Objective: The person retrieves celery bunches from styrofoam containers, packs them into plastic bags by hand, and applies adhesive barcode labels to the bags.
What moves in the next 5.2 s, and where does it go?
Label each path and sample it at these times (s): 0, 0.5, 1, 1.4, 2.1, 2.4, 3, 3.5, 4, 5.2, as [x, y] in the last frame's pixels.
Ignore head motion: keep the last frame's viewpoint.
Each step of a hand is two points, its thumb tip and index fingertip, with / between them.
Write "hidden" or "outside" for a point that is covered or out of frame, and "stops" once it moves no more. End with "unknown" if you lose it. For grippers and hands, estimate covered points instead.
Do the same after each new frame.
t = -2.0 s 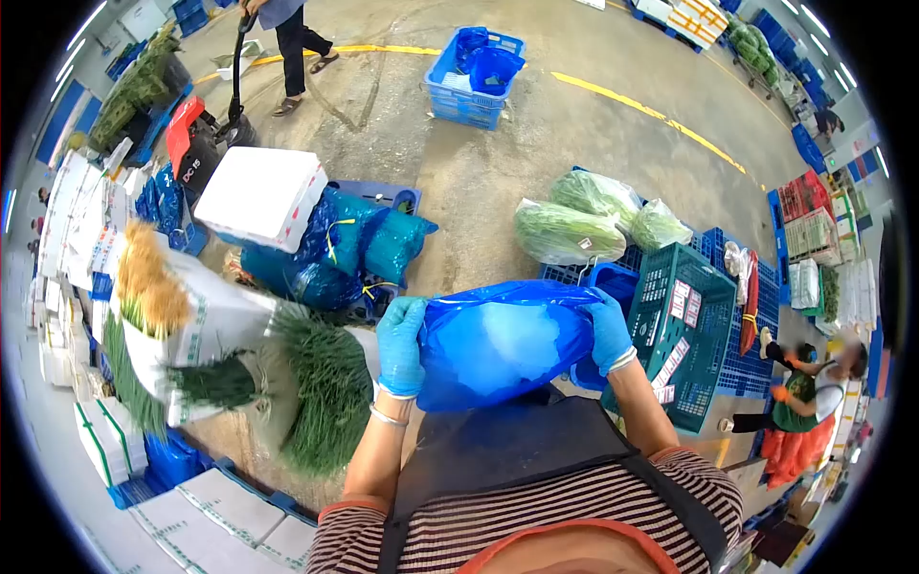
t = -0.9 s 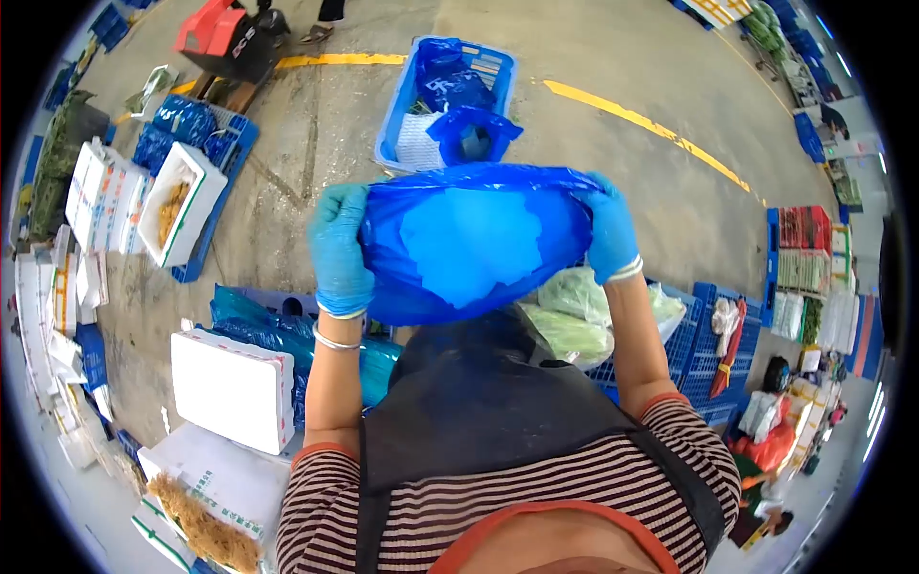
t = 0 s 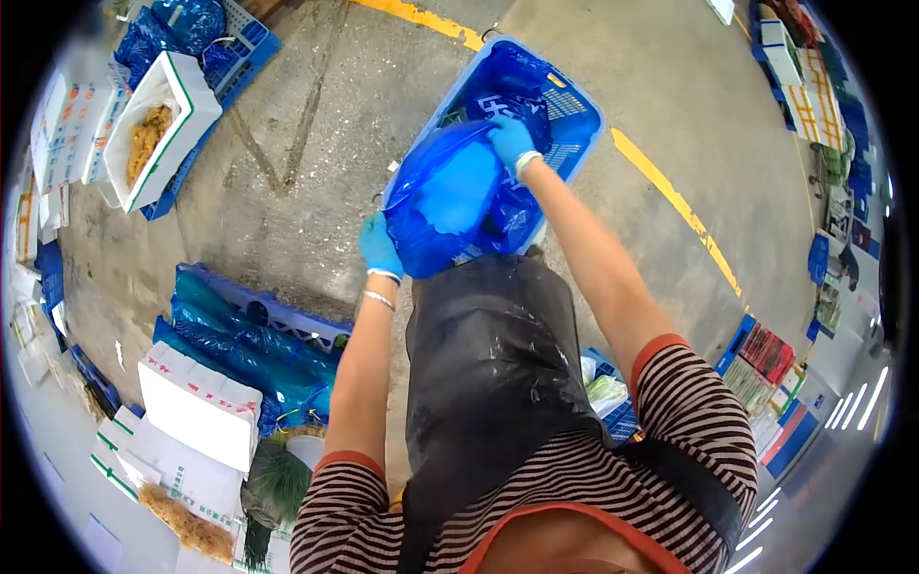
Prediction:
blue plastic bag of ice: [447, 197] [442, 178] [441, 173] [441, 173] [441, 173] [441, 173] [441, 173] [441, 173] hidden hidden
dark blue plastic bag: [508, 89] [507, 100] [528, 113] [537, 136] [576, 114] [568, 116] [577, 158] hidden hidden hidden
left hand: [380, 212]/[388, 213] [373, 182]/[376, 183] [441, 153]/[428, 143] [531, 122]/[519, 110] [593, 133]/[597, 130] [609, 142]/[609, 133] [480, 413]/[467, 396] [460, 525]/[458, 519] [434, 545]/[432, 539] outside
right hand: [487, 133]/[483, 123] [507, 70]/[520, 42] [557, 128]/[557, 131] [598, 184]/[596, 185] [622, 146]/[618, 144] [612, 155]/[605, 145] [588, 244]/[598, 244] [374, 416]/[371, 403] [264, 479]/[257, 466] [322, 557]/[317, 553]

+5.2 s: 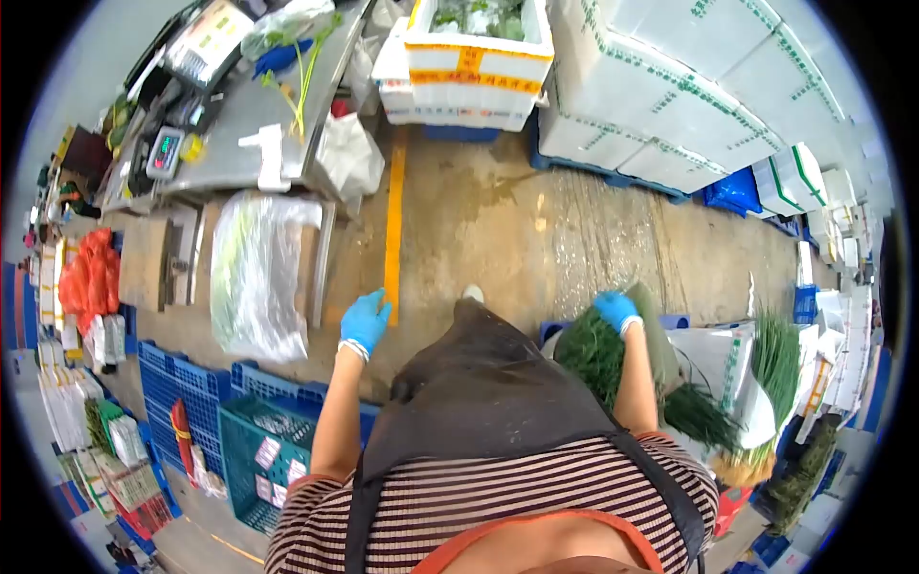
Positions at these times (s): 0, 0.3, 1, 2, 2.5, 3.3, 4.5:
green woven sack holding ice: [477, 19] [477, 19] [471, 16] outside [472, 4] outside [470, 12]
left hand: [390, 306]/[381, 291] [397, 147]/[387, 131] [440, 40]/[462, 30] outside outside outside [448, 9]/[448, 8]
right hand: [596, 303]/[601, 294] [568, 79]/[583, 65] [521, 34]/[520, 34] outside [482, 27]/[482, 35] outside outside

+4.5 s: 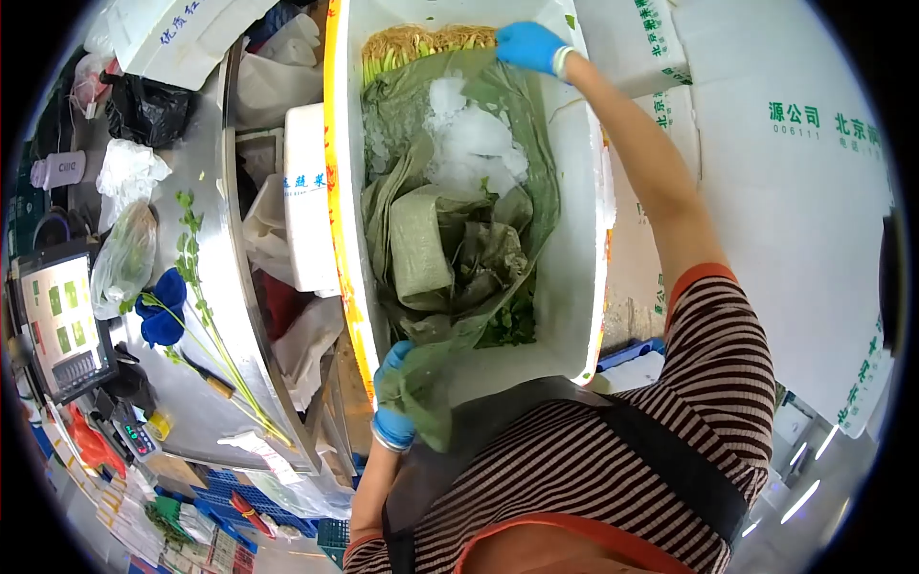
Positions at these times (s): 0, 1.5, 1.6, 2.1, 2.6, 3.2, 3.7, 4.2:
green woven sack holding ice: [452, 222] [569, 400] [546, 443] [626, 494] [565, 509] [548, 473] [536, 482] [512, 496]
left hand: [438, 373]/[434, 352] [513, 355]/[508, 305] [519, 338]/[541, 312] [657, 480]/[685, 469] [578, 534]/[583, 530] [453, 330]/[449, 316] [441, 344]/[431, 345] [436, 316]/[430, 325]
right hand: [499, 54]/[503, 53] [577, 442]/[571, 404] [556, 539]/[579, 473] outside [568, 517]/[587, 510] [565, 495]/[571, 492] [545, 508]/[551, 507] [500, 518]/[517, 528]

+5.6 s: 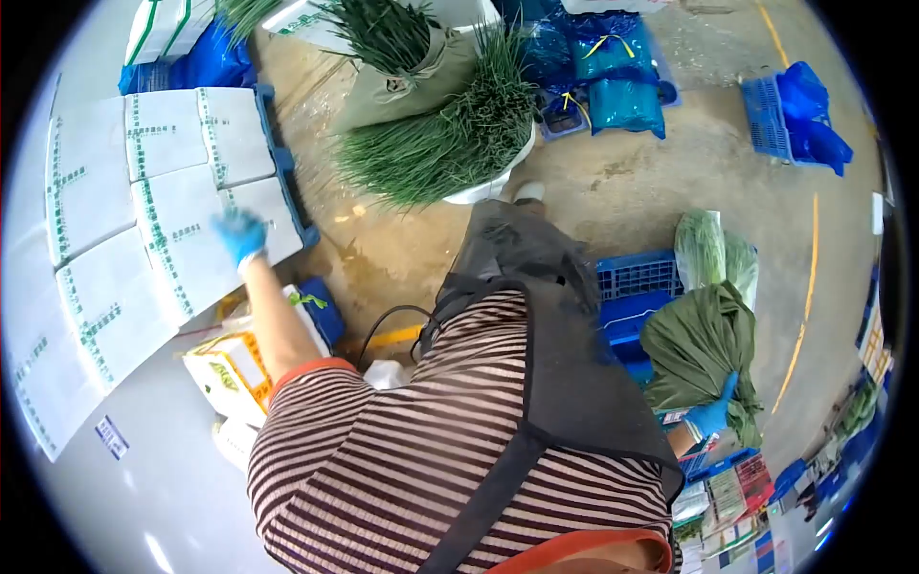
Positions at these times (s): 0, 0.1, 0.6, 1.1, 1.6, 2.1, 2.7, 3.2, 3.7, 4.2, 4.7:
green woven sack holding ice: [699, 349] [732, 337] [844, 263] [875, 249] [877, 243] hidden [831, 131] [846, 151] stops
left hand: [216, 213]/[226, 199] [263, 115]/[283, 108] [790, 102]/[791, 109] unknown
right hand: [726, 375]/[735, 374] [759, 359]/[765, 363] [858, 279]/[860, 285] unknown

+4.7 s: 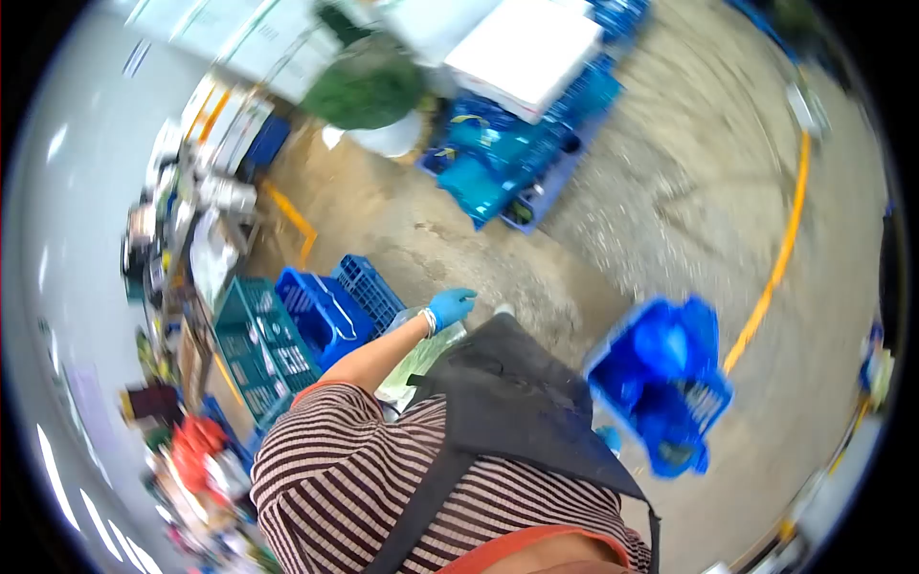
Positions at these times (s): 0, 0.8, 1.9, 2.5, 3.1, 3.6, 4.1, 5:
clear plastic bag of celery: [211, 255] [211, 255] [211, 255] [211, 255] [202, 262] [182, 252] [190, 247] [190, 247]
left hand: [472, 304]/[475, 294] [323, 250]/[326, 252] [204, 173]/[207, 174] [197, 230]/[188, 245] [184, 257]/[186, 262] [168, 231]/[165, 239] [166, 221]/[165, 227] [179, 186]/[181, 186]
right hand: [611, 423]/[602, 424] [436, 126]/[437, 137] [269, 119]/[271, 120] [188, 119]/[190, 113] [193, 118]/[195, 113] [126, 173]/[125, 174] [118, 165]/[117, 167] [168, 140]/[168, 141]

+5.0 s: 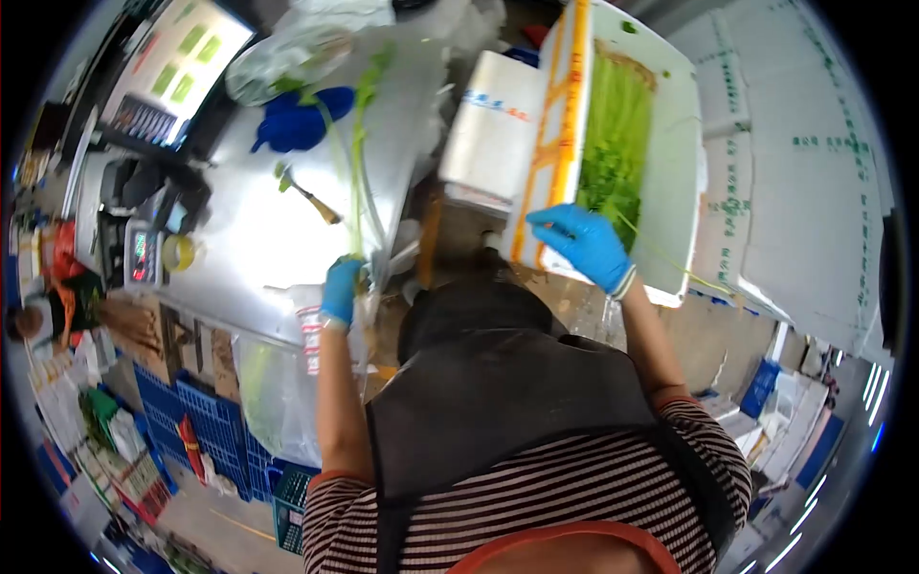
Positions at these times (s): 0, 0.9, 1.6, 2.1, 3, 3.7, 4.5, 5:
leafy celery stalks with roots: [355, 179] [639, 158] [599, 154] [602, 156] [601, 187] [642, 231] [599, 110] [596, 114]
thin celery stalks with roots: [675, 267] [663, 216] [669, 196] [760, 189] [637, 151] hidden hidden hidden
left hand: [358, 263]/[364, 261] [658, 182]/[656, 178] [610, 176]/[613, 175] [621, 175]/[627, 176] [600, 173]/[619, 189] [680, 204]/[683, 228] [636, 50]/[639, 55] [630, 70]/[609, 61]
right hand: [542, 230]/[536, 212] [679, 219]/[673, 218] [730, 211]/[744, 205] [793, 203]/[792, 199] [656, 203]/[649, 182] [644, 237]/[626, 175] [666, 96]/[660, 103] [637, 72]/[650, 91]

